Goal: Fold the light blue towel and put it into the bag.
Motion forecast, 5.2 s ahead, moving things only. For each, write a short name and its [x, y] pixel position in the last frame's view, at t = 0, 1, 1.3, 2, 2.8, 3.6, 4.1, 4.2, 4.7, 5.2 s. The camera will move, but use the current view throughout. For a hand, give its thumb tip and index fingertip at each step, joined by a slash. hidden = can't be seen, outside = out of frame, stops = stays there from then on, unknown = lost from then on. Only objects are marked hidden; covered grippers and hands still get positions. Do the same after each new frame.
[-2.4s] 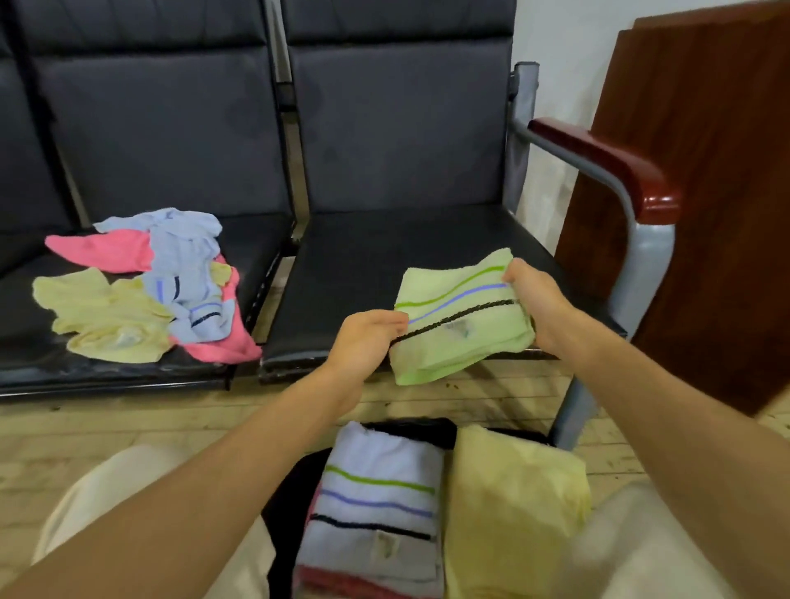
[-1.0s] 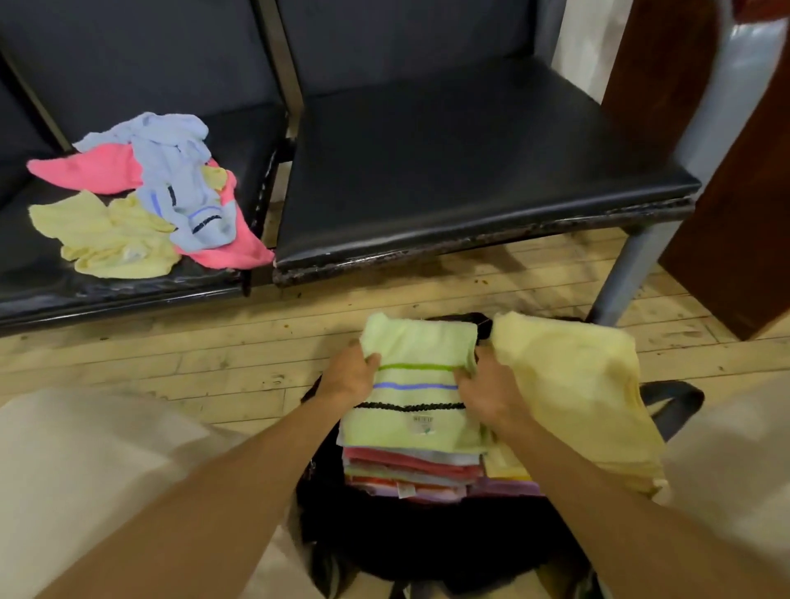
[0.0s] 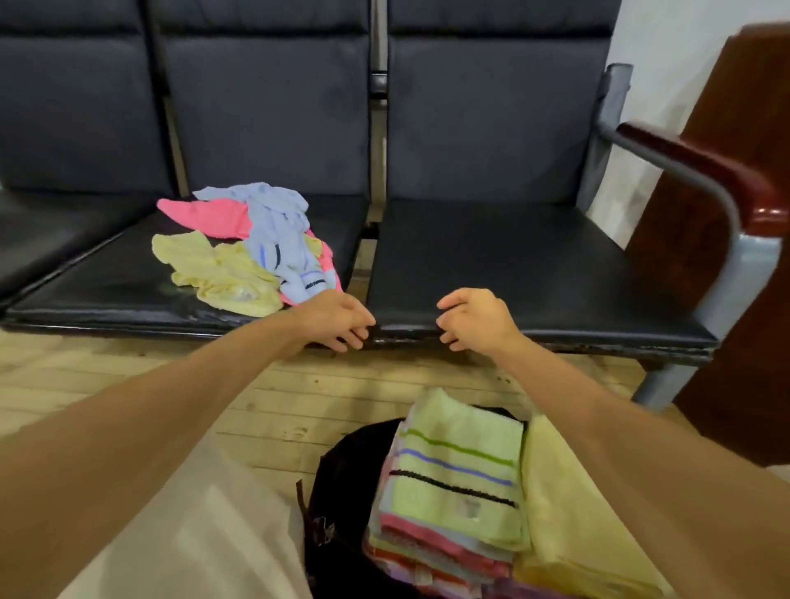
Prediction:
light blue striped towel: [279, 235] [293, 225] [347, 197] [467, 304] [493, 334] [517, 351] [542, 364] [538, 369] [508, 369] [523, 372]
left hand: [370, 316]/[374, 325] [270, 275]/[280, 275] [322, 240]/[330, 246] [467, 272]/[464, 276] [517, 273]/[531, 281] [471, 275]/[483, 274] [492, 364]/[482, 375] [497, 361]/[485, 373] [451, 303]/[450, 283] [458, 302]/[456, 290]
right hand: [443, 322]/[436, 311] [330, 214]/[322, 221] [416, 170]/[404, 156] [539, 279]/[540, 306] [542, 292]/[522, 305] [606, 292]/[588, 294] [694, 290]/[674, 271] [682, 296]/[660, 279] [628, 307]/[623, 298] [640, 304]/[645, 273]

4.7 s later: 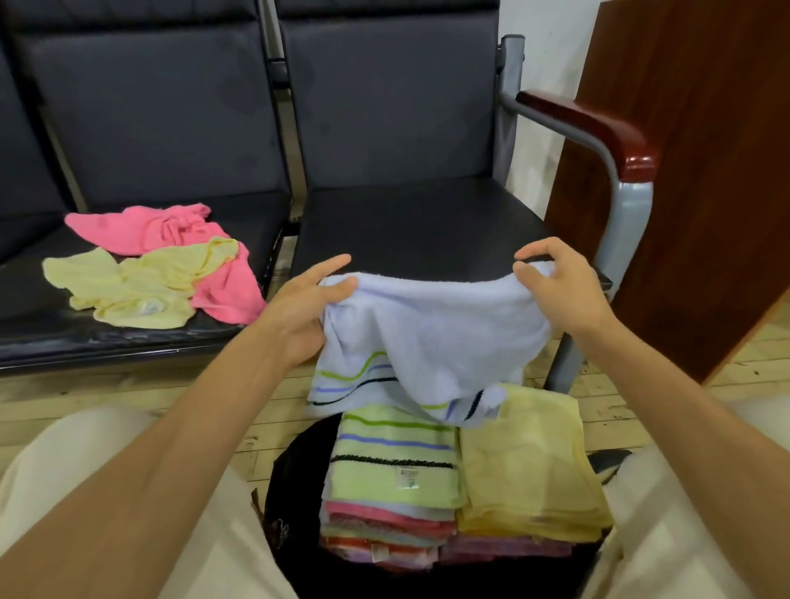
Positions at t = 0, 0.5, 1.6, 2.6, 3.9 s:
light blue striped towel: [432, 340] [445, 340] [434, 379] [442, 210] [419, 225]
left hand: [355, 282]/[355, 263] [361, 281]/[363, 270] [339, 272]/[350, 269] [248, 3]/outside outside/[241, 8]
right hand: [519, 262]/[515, 254] [527, 257]/[528, 227] [502, 327]/[498, 318] [645, 20]/outside [619, 81]/[628, 82]

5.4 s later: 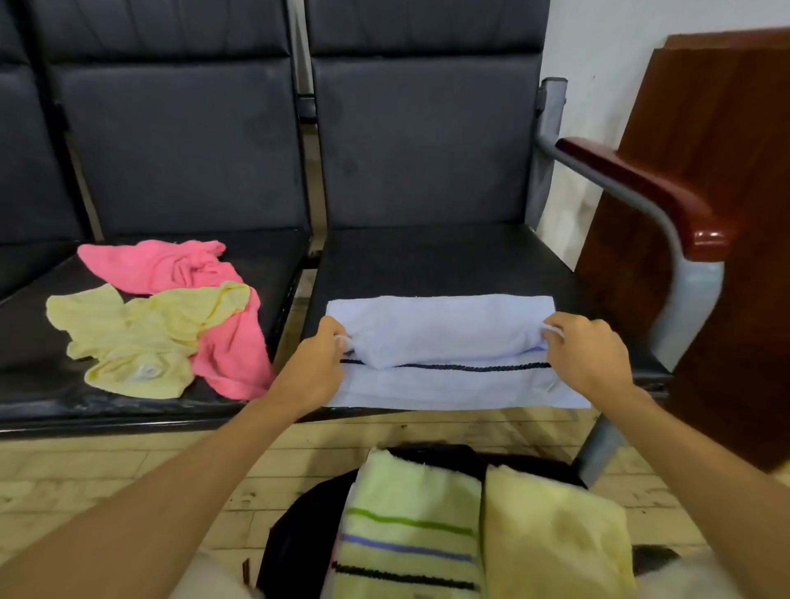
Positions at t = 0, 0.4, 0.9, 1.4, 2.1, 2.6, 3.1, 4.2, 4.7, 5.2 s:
light blue striped towel: [447, 346] [439, 328] [445, 338] [441, 337] [434, 349] [450, 359] [470, 348] [465, 379] [556, 487] [564, 573]
left hand: [338, 341]/[341, 343] [327, 311]/[332, 308] [322, 356]/[329, 360] [339, 346]/[309, 338] [319, 338]/[318, 334] [380, 287]/[385, 292] [512, 321]/[520, 354] [420, 382]/[428, 393] [483, 432]/[488, 436] [512, 517]/[492, 493]
right hand: [557, 331]/[549, 332] [551, 315]/[543, 303] [562, 342]/[559, 352] [545, 339]/[565, 339] [526, 330]/[544, 318] [512, 337]/[510, 337] [514, 341]/[509, 343] [481, 315]/[468, 310] [606, 438]/[596, 436] [605, 550]/[616, 557]

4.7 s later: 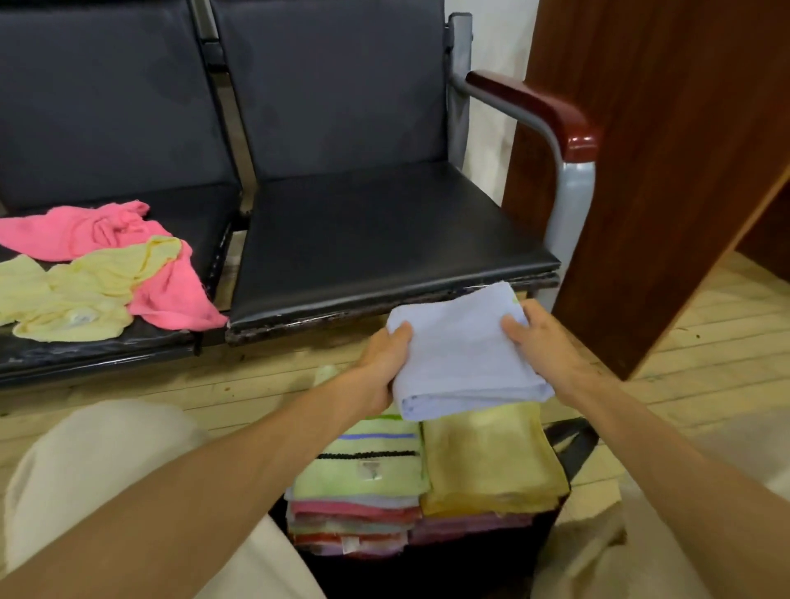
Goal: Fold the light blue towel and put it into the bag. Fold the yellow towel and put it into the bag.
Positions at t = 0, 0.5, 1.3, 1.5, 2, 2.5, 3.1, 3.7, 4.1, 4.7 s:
light blue striped towel: [464, 352] [485, 431] stops
yellow towel: [77, 291] [77, 291] [77, 291] [77, 291] [77, 291] [76, 283] [109, 282] [159, 191] [277, 220] [360, 306]
left hand: [407, 325]/[414, 331] [443, 398]/[430, 388] [353, 345]/[357, 336] [260, 297]/[268, 283] [91, 298]/[96, 280] [61, 314]/[58, 314] [21, 240]/[64, 247] [75, 240]/[111, 250] [177, 209]/[197, 216] [321, 249]/[307, 247]
right hand: [504, 311]/[499, 314] [520, 412]/[529, 415] [416, 346]/[417, 321] [324, 296]/[326, 279] [132, 295]/[164, 300] [145, 305]/[152, 304] [96, 247]/[86, 268] [150, 104]/[143, 92] [287, 117]/[269, 105] [414, 284]/[440, 267]

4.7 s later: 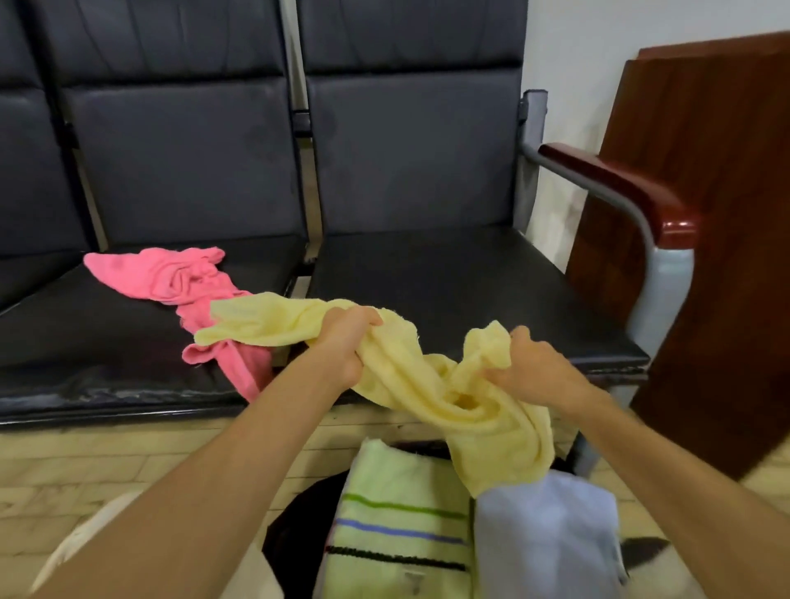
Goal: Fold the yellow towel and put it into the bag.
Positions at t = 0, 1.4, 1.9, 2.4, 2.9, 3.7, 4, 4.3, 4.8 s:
yellow towel: [413, 377] [402, 397] [448, 408] [434, 423] [427, 397] [445, 368] [446, 289] [445, 267] [460, 295]
left hand: [383, 321]/[369, 314] [356, 308]/[358, 292] [427, 305]/[432, 316] [359, 337]/[336, 363] [325, 294]/[342, 292] [315, 250]/[342, 255] [265, 104]/[295, 96] [218, 17]/[234, 39] [212, 61]/[172, 69]
right hand: [479, 368]/[507, 349] [466, 315]/[445, 309] [560, 281]/[550, 294] [556, 351]/[542, 359] [573, 314]/[558, 304] [610, 263]/[606, 242] [653, 116]/[691, 59] [721, 12]/outside [703, 109]/[710, 18]

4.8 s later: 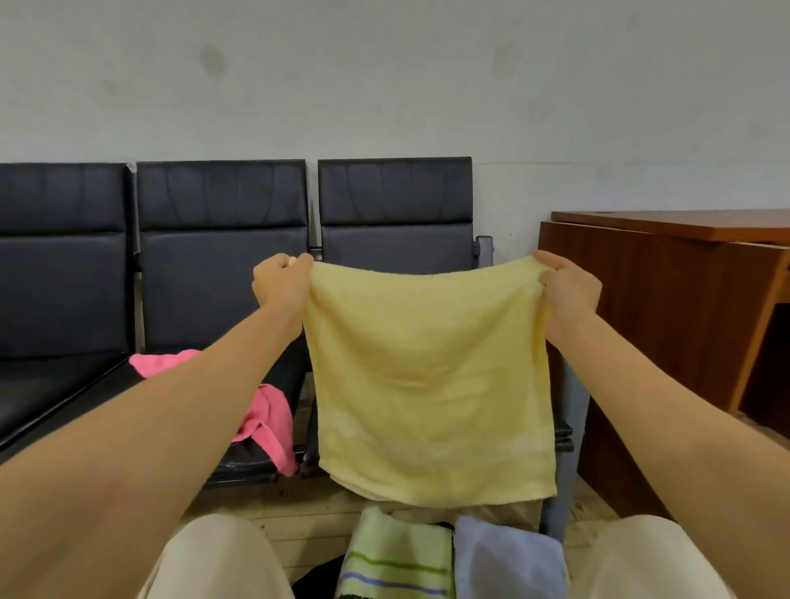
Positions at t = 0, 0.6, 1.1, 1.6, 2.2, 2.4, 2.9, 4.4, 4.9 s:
yellow towel: [432, 383] [428, 370] [424, 386] [427, 379] [411, 375] [409, 402] [408, 416] [413, 417] [405, 418]
left hand: [305, 266]/[294, 276] [309, 274]/[301, 260] [302, 274]/[303, 266] [299, 260]/[303, 263] [319, 276]/[324, 280] [327, 332]/[335, 339] [343, 404]/[346, 407] [344, 425]/[329, 429] [326, 399]/[327, 400]
right hand: [540, 287]/[531, 254] [544, 259]/[547, 246] [544, 277]/[550, 271] [552, 267]/[555, 271] [502, 275]/[493, 280] [487, 336]/[481, 341] [480, 406]/[469, 415] [483, 412]/[504, 427] [474, 404]/[492, 409]

